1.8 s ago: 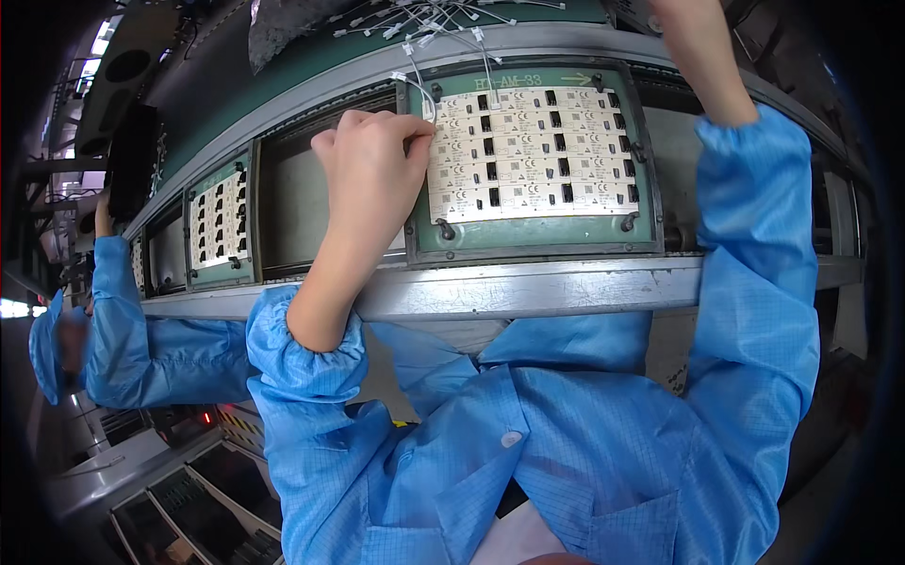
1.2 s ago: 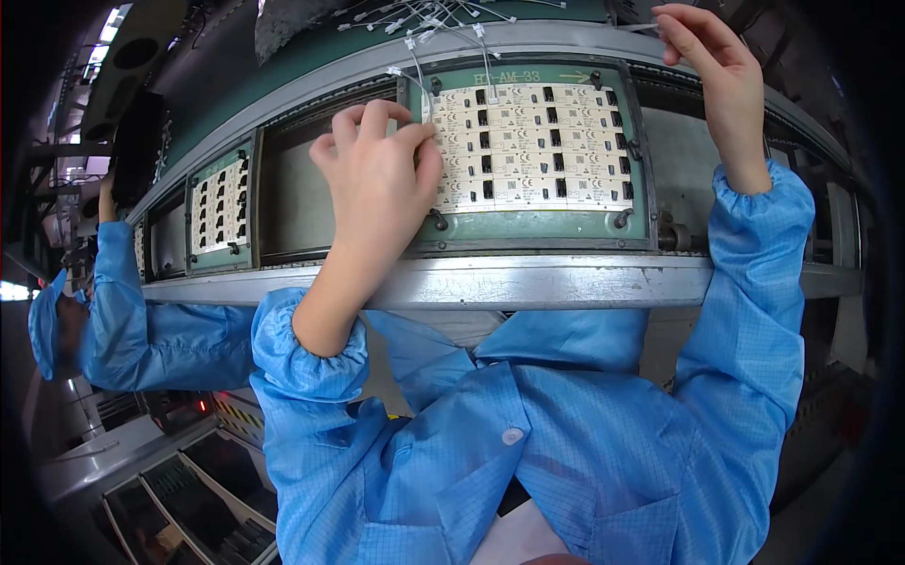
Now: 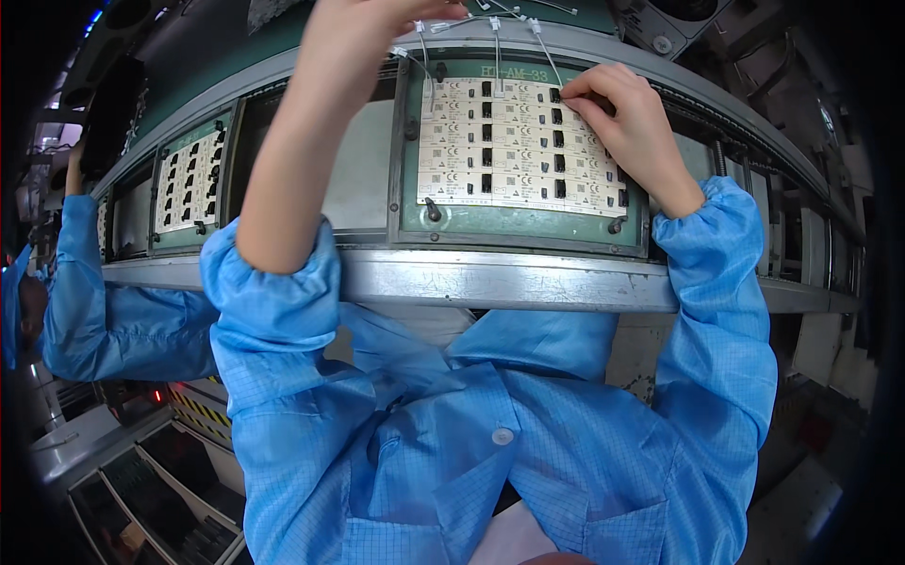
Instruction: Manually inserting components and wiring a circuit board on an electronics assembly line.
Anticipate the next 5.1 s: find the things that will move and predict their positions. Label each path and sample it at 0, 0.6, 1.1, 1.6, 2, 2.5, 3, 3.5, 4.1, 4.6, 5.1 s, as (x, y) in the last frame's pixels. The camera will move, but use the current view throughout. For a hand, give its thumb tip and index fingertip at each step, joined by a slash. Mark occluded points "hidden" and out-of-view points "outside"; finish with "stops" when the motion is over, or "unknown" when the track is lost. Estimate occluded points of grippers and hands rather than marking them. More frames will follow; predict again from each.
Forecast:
white connector wire: (460, 23) (438, 64) (436, 86) (441, 97) (429, 93) (421, 90) (420, 89) (420, 89) (421, 95) (427, 90) (432, 92)
white connector wire: hidden hidden hidden hidden hidden hidden hidden hidden (580, 56) (600, 60) hidden
left hand: outside (396, 87)/(416, 71) (390, 135)/(398, 113) (428, 150)/(434, 138) (398, 134)/(405, 127) (408, 135)/(410, 127) (413, 134)/(410, 125) (407, 137)/(409, 129) (412, 153)/(419, 140) (405, 150)/(417, 136) (403, 132)/(408, 126)
right hand: (573, 101)/(571, 91) (579, 103)/(582, 95) (602, 120)/(581, 106) (500, 0)/outside outside (629, 6)/(627, 9) (627, 5)/(623, 6) (666, 17)/(649, 11) (633, 67)/(620, 57) (634, 87)/(630, 80) (632, 82)/(635, 82)

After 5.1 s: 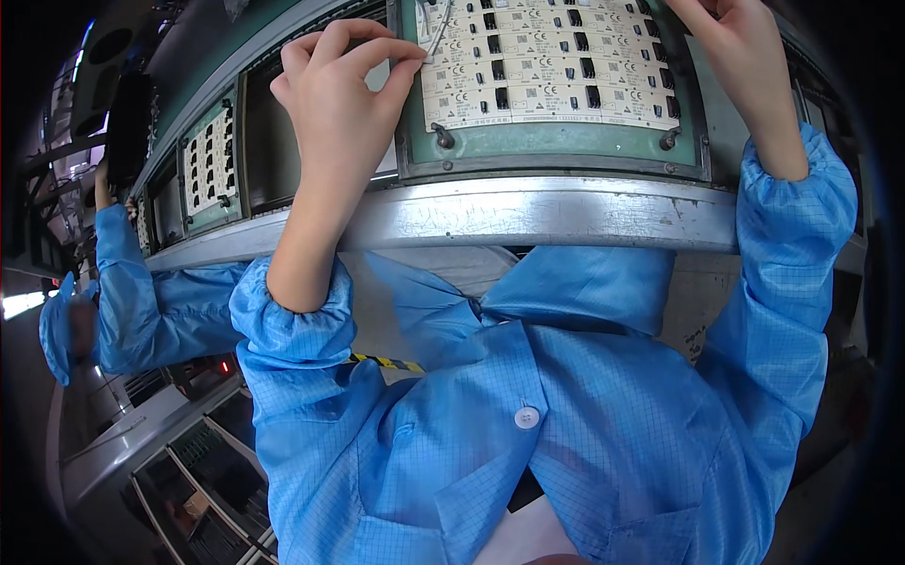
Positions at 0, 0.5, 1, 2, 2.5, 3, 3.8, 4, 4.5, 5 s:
white connector wire: (443, 24) (440, 38) hidden hidden hidden hidden (426, 9) stops
left hand: (408, 64)/(412, 57) (415, 65)/(415, 61) (416, 67)/(417, 62) (415, 67)/(410, 67) (426, 67)/(418, 62) (431, 70)/(425, 63) outside outside unknown

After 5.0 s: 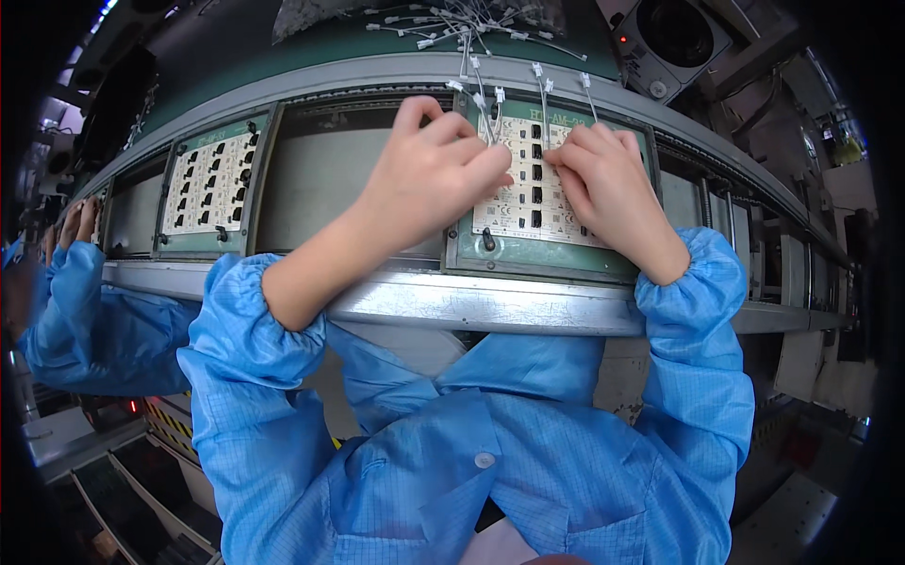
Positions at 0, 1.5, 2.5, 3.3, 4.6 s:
white connector wire: (489, 124) (486, 151) stops
white connector wire: hidden hidden (653, 89) (558, 138) hidden
left hand: (499, 183)/(487, 168) (458, 192)/(460, 186) (456, 179)/(459, 165) (454, 79)/(458, 76) (471, 202)/(474, 194)
right hand: (564, 168)/(557, 158) (660, 78)/(651, 70) (663, 95)/(658, 90) (561, 177)/(558, 169) (456, 46)/(461, 38)

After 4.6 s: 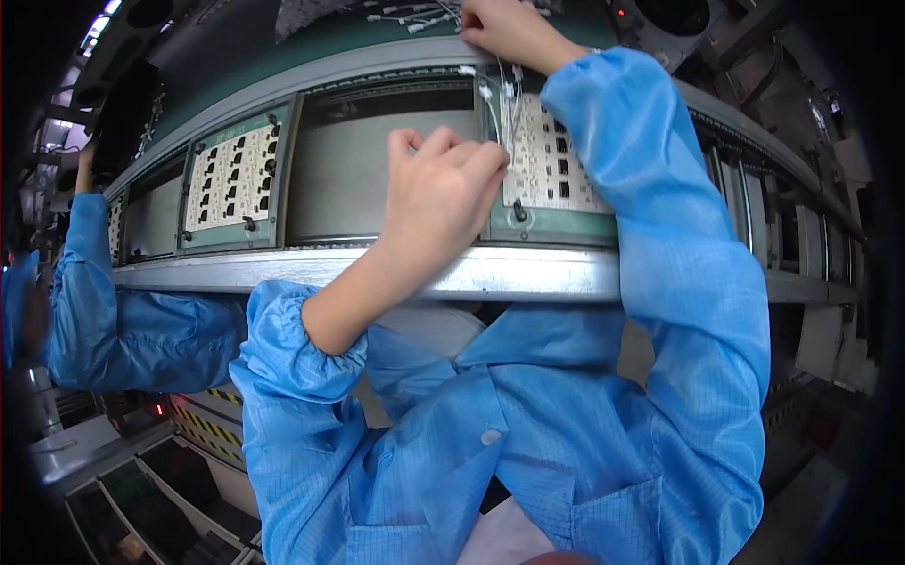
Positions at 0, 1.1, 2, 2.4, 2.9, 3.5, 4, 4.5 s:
white connector wire: (496, 123) (502, 149) (470, 145) stops
white connector wire: hidden hidden (656, 97) (622, 105) (628, 109) (620, 102) stops
white connector wire: hidden hidden hidden hidden hidden (549, 65) (618, 141) (587, 125)
left hand: (498, 179)/(501, 171) (495, 197)/(498, 191) (440, 22)/(440, 16) (455, 26)/(452, 25) outside (501, 136)/(525, 112) (571, 196)/(583, 183) (546, 175)/(554, 168)
right hand: (466, 33)/(469, 25) (702, 16)/(691, 9) (665, 132)/(661, 121) (628, 144)/(626, 136) (642, 164)/(632, 148) (674, 187)/(681, 162) outside outside

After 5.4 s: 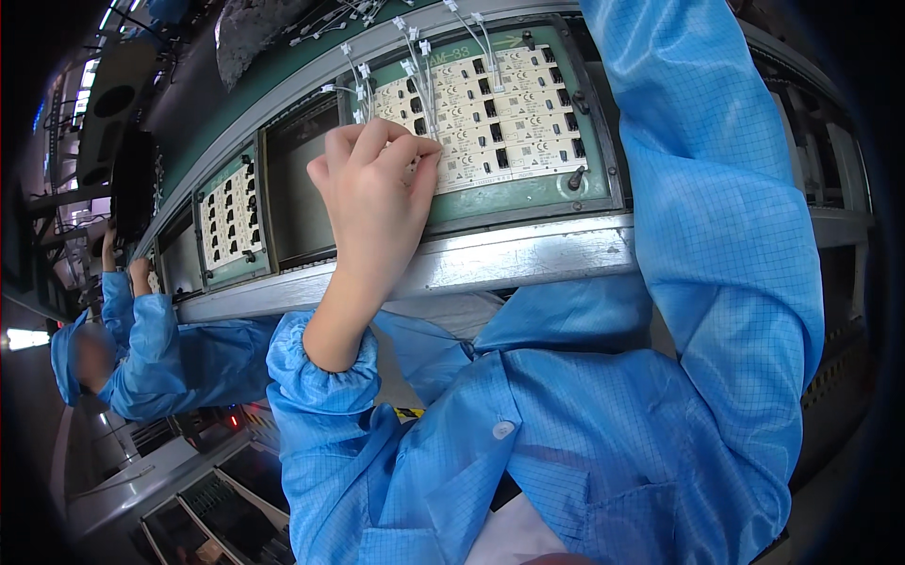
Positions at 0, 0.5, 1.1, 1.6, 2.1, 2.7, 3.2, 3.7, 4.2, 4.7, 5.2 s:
white connector wire: (424, 103) (403, 109) (403, 119) stops
white connector wire: hidden hidden outside (489, 62) (502, 65) (505, 60) (500, 62) (474, 74) (483, 79) stops
white connector wire: hidden hidden hidden hidden hidden hidden hidden (324, 79) (403, 140) (411, 136) (412, 126)
left hand: (430, 159)/(430, 154) (417, 157)/(419, 151) (405, 129)/(405, 113) (362, 17)/(359, 20) outside (309, 39)/(314, 35) (322, 77)/(328, 74) (345, 119)/(346, 104) (424, 197)/(420, 193) (422, 187)/(422, 185) (417, 181)/(414, 175)
right hand: outside outside outside (517, 101)/(519, 95) (540, 102)/(534, 94) (540, 98)/(541, 94) (542, 98)/(543, 93) (543, 126)/(509, 113) (388, 5)/outside outside outside

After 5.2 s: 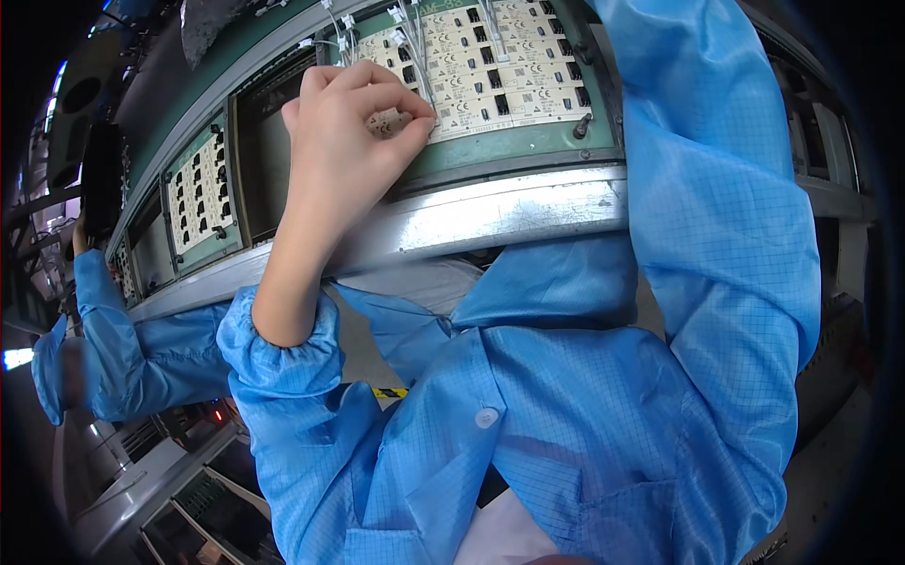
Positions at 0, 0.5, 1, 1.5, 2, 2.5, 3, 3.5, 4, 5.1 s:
white connector wire: hidden hidden hidden outside (492, 9) (502, 36) (500, 38) stops
white connector wire: hidden hidden hidden hidden hidden hidden hidden outside (493, 58) (498, 64)
left hand: (421, 125)/(418, 119) (419, 135)/(423, 130) (418, 151)/(423, 132) outside outside outside outside (468, 52)/(463, 41) (498, 113)/(492, 108) (501, 126)/(501, 116)

